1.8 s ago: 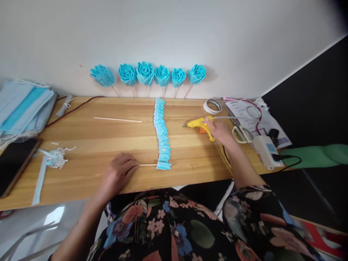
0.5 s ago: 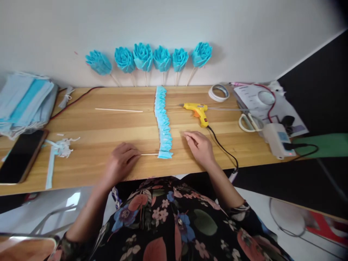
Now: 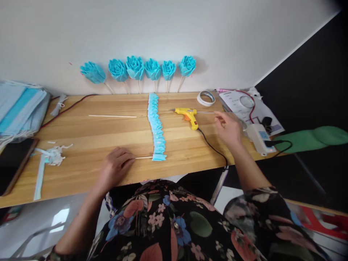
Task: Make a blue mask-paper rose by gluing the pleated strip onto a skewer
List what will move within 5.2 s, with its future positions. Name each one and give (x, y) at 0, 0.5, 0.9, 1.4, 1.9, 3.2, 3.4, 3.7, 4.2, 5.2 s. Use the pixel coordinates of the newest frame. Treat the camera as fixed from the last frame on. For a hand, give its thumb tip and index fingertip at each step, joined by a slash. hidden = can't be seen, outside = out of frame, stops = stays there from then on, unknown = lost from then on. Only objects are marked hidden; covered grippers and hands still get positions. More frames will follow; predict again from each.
yellow hot glue gun: (188, 115) (188, 115) (189, 117) (195, 117) (198, 125) (197, 122) (194, 120) (193, 120) (201, 123) (196, 122)
long translucent glue stick: (212, 112) (206, 115) (230, 129) (249, 126) (280, 150) outside (319, 150) (280, 138) (311, 182) (295, 154)
left hand: (133, 158)/(135, 160) (134, 158)/(135, 159) (148, 150)/(152, 152) (202, 133)/(199, 127) (210, 144)/(204, 137) (210, 141)/(204, 134) (208, 138)/(203, 132) (205, 137)/(202, 132) (213, 143)/(206, 136) (210, 140)/(203, 134)
right hand: (214, 120)/(211, 114) (202, 116)/(204, 117) (206, 117)/(208, 119) (224, 120)/(226, 118) (235, 136)/(233, 135) (254, 135)/(239, 137) unknown

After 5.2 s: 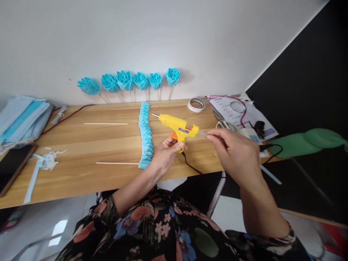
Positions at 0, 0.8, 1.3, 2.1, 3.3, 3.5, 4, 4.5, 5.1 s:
yellow hot glue gun: (179, 127) (184, 129) (194, 128) (188, 121) (182, 126) (182, 126) (188, 129) (187, 121) (182, 122)
long translucent glue stick: (242, 151) (229, 146) (213, 149) (208, 124) (212, 129) (214, 129) (220, 141) (219, 143) (209, 144)
left hand: (186, 142)/(184, 138) (191, 145)/(188, 144) (161, 168)/(169, 156) (118, 165)/(121, 161) (117, 167)/(120, 162) (117, 166)/(121, 162) (118, 166)/(121, 162) (118, 165)/(122, 162) (123, 163)/(125, 161)
right hand: (208, 135)/(205, 134) (181, 156)/(190, 138) (180, 150)/(185, 147) (187, 124)/(187, 129) (215, 125)/(215, 123) (211, 130)/(209, 128) (217, 142)/(216, 139) (188, 135)/(190, 126) (160, 161)/(154, 157)

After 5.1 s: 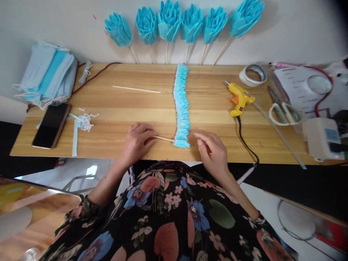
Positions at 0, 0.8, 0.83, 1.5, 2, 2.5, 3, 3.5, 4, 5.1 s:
right hand: (199, 142)/(192, 136) (186, 148)/(183, 142) (186, 148)/(183, 141) (194, 145)/(189, 138) (196, 144)/(190, 137) (186, 147)/(180, 140) (186, 145)/(182, 135) (193, 143)/(189, 132) stops

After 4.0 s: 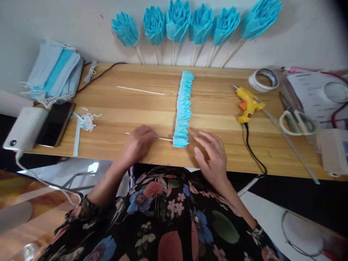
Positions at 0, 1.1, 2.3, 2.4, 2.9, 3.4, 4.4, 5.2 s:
right hand: (196, 148)/(193, 139) (194, 149)/(191, 137) (197, 148)/(191, 138) (197, 148)/(191, 137) (198, 146)/(193, 138) (204, 145)/(197, 138) (204, 144)/(197, 141) (191, 137)/(185, 136)

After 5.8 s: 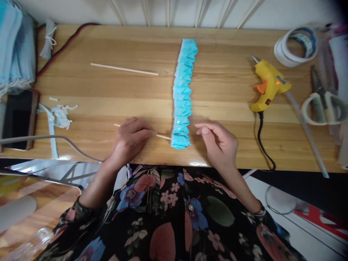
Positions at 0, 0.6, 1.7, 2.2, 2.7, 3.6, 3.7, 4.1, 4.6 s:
wooden skewer: (147, 133) (147, 132) (146, 132) (145, 131) (146, 132) (146, 132) (146, 132) (146, 132) (153, 125)
left hand: (150, 132)/(155, 136) (152, 132)/(155, 134) (152, 132)/(156, 133) (152, 132)/(156, 132) (153, 132)/(155, 133) (152, 131)/(156, 133) (153, 131)/(156, 133) (153, 132)/(156, 133) (162, 125)/(162, 128)
right hand: (203, 128)/(193, 127) (208, 129)/(197, 125) (205, 140)/(195, 137) (204, 140)/(195, 138) (207, 99)/(199, 97) (194, 50)/(192, 56) (194, 50)/(192, 55) (208, 17)/(204, 35) outside/(213, 23)

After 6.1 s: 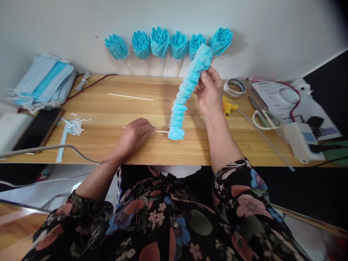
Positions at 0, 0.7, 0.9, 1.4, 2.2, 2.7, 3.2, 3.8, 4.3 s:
pleated blue mask strip: (185, 91) (178, 102) (178, 103) (177, 103) (176, 102) (175, 109) (175, 109) (176, 112) (174, 116)
left hand: (154, 129)/(157, 132) (153, 128)/(155, 129) (152, 128)/(153, 131) (151, 127)/(152, 131) (153, 129)/(152, 133) (152, 126)/(151, 130) (168, 113)/(162, 118) (173, 114)/(170, 118) (167, 119)/(166, 121)
right hand: (201, 67)/(197, 65) (187, 83)/(185, 83) (186, 83)/(184, 82) (183, 82)/(180, 83) (181, 85)/(177, 86) (184, 86)/(185, 90) (185, 124)/(185, 127) (181, 124)/(180, 127) (178, 126)/(178, 130)

